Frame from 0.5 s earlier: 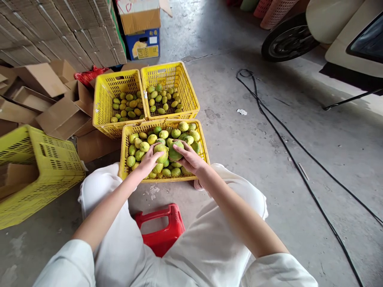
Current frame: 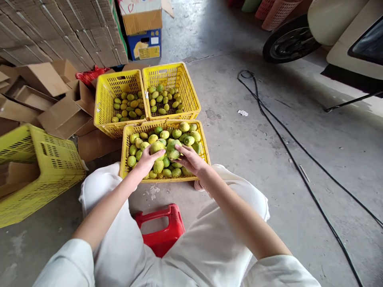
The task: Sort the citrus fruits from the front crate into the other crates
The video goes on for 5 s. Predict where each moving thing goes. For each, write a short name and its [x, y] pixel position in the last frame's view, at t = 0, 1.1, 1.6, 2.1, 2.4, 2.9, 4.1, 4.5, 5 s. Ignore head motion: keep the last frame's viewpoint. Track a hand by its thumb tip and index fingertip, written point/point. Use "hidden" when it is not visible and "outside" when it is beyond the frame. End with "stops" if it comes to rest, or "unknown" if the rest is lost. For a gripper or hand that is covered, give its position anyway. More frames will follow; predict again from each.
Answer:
large yellow-green citrus fruit: [157, 150] [162, 148] [158, 146] [160, 150] [160, 150] [161, 149] [162, 155] [146, 148] [134, 151]
green citrus fruit: [174, 149] [179, 148] [174, 148] [176, 147] [176, 145] [178, 147] [176, 157] [168, 163] [125, 107]
left hand: [169, 152]/[160, 146] [170, 155]/[162, 141] [160, 145]/[159, 137] [163, 146]/[162, 143] [159, 145]/[162, 138] [158, 142]/[163, 139] [168, 152]/[163, 146] [146, 138]/[144, 141] [129, 142]/[129, 144]
right hand: [171, 146]/[173, 144] [168, 152]/[175, 142] [175, 150]/[173, 136] [173, 150]/[173, 137] [179, 146]/[175, 132] [173, 153]/[180, 140] [167, 150]/[171, 148] [161, 155]/[163, 155] [157, 128]/[148, 128]

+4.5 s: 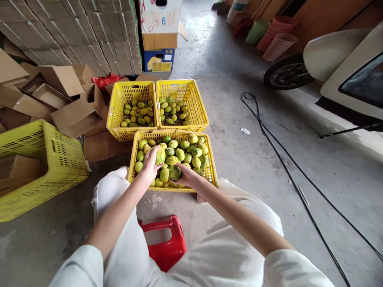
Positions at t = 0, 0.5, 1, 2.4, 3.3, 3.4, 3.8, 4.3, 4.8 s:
large yellow-green citrus fruit: [159, 155] [146, 157] [161, 163] hidden hidden hidden hidden [160, 142] [164, 131]
green citrus fruit: [175, 172] [139, 113] [132, 119] stops
small yellow citrus fruit: hidden hidden hidden hidden hidden hidden hidden [172, 152] [184, 139]
left hand: [160, 145]/[157, 148] [142, 147]/[142, 149] [164, 155]/[160, 154] [135, 166]/[134, 167] [169, 182]/[164, 175] [164, 184]/[161, 173] [159, 169]/[158, 160] [169, 137]/[160, 137] [162, 117]/[166, 122]
right hand: [171, 163]/[172, 163] [169, 137]/[161, 136] [172, 184]/[172, 188] [172, 180]/[173, 185] [159, 183]/[157, 183] [157, 181]/[155, 183] [162, 187]/[154, 180] [168, 146]/[169, 147] [180, 128]/[183, 130]

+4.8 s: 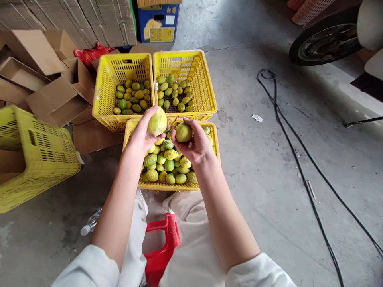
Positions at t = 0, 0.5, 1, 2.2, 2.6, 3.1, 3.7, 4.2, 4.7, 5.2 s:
large yellow-green citrus fruit: [157, 122] [163, 125] [162, 125] [155, 123] [158, 115] [162, 114] [162, 116] [156, 107] [165, 125] [144, 121]
small yellow citrus fruit: [184, 132] [185, 126] [189, 129] [187, 122] [188, 111] [191, 120] [190, 119] [192, 117] [186, 116] [195, 125]
left hand: [154, 103]/[160, 110] [157, 110]/[162, 110] [153, 115]/[164, 110] [150, 103]/[156, 106] [152, 104]/[149, 97] [151, 103]/[158, 97] [159, 107]/[155, 93] [157, 96]/[156, 97] [170, 113]/[172, 117] [136, 103]/[145, 107]
right hand: [179, 118]/[183, 121] [190, 118]/[190, 117] [193, 116]/[192, 114] [183, 107]/[189, 110] [198, 106]/[196, 102] [199, 106]/[193, 104] [194, 111]/[193, 102] [195, 100]/[192, 106] [184, 109]/[190, 103] [195, 107]/[196, 111]

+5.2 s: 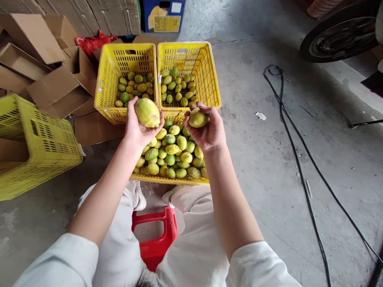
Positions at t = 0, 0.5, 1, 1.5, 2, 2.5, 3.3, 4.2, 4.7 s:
large yellow-green citrus fruit: [147, 112] [136, 115] [153, 127] [157, 125] [162, 125] [161, 123] [161, 114] [168, 122] [160, 110]
small yellow citrus fruit: [198, 118] [198, 121] [191, 116] [190, 115] [188, 121] [187, 119] [194, 118] [186, 121] [182, 113]
left hand: [139, 94]/[149, 98] [131, 95]/[142, 99] [152, 103]/[159, 112] [156, 103]/[161, 107] [158, 101]/[172, 106] [157, 101]/[169, 108] [153, 96]/[168, 98] [164, 94]/[175, 103] [155, 98]/[160, 95]
right hand: [199, 99]/[200, 104] [194, 104]/[198, 110] [191, 105]/[195, 107] [197, 99]/[195, 105] [182, 105]/[187, 108] [186, 102]/[184, 105] [192, 98]/[191, 106] [185, 98]/[178, 108] [186, 101]/[185, 99]

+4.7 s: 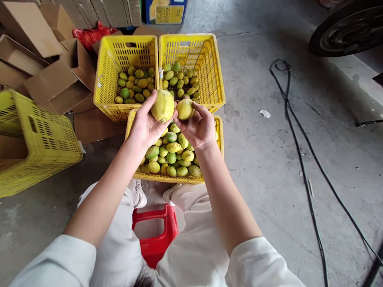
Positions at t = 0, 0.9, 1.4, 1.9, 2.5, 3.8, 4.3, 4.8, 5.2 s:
large yellow-green citrus fruit: [162, 106] [168, 112] [165, 121] [162, 116] [158, 110] [162, 108] [161, 114] [159, 107] [162, 110]
small yellow citrus fruit: [185, 109] [187, 114] [181, 119] [180, 112] [192, 112] [185, 111] [182, 115] [181, 109] [183, 110]
left hand: [157, 93]/[162, 90] [171, 94]/[169, 103] [178, 103]/[165, 103] unknown
right hand: [189, 97]/[188, 95] [187, 95]/[185, 101] [185, 101]/[182, 109] [184, 99]/[181, 103] [197, 97]/[192, 102] [188, 91]/[184, 98] [179, 101]/[184, 101] [181, 103]/[184, 96] [188, 96]/[185, 95]

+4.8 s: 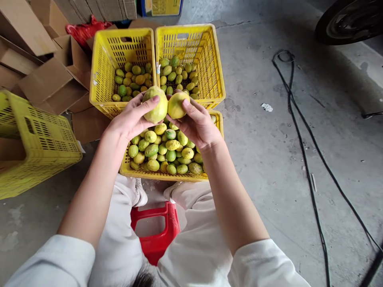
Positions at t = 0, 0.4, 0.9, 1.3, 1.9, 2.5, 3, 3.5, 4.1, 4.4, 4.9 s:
large yellow-green citrus fruit: [155, 104] [158, 107] [155, 101] [156, 104] [160, 110] [150, 101] [159, 102] [160, 106] [162, 100] [160, 97] [163, 106]
small yellow citrus fruit: [178, 105] [180, 106] [175, 109] [177, 109] [183, 113] [186, 105] [188, 105] [187, 106] [187, 103] [192, 98] [188, 103]
left hand: [159, 95]/[155, 88] [152, 96]/[158, 91] [162, 97]/[156, 88] [159, 91]/[155, 90] [157, 87]/[161, 92] [140, 77]/[153, 85] [145, 88]/[161, 81] [151, 80]/[166, 85] [155, 88]/[156, 78] [148, 82]/[156, 77] [163, 89]/[166, 84]
right hand: [178, 100]/[180, 91] [184, 92]/[182, 90] [178, 97]/[182, 93] [183, 96]/[179, 91] [186, 90]/[179, 101] [189, 88]/[183, 92] [192, 87]/[186, 93] [190, 88]/[185, 95] [193, 90]/[190, 84] [205, 83]/[200, 78] [190, 88]/[188, 91]

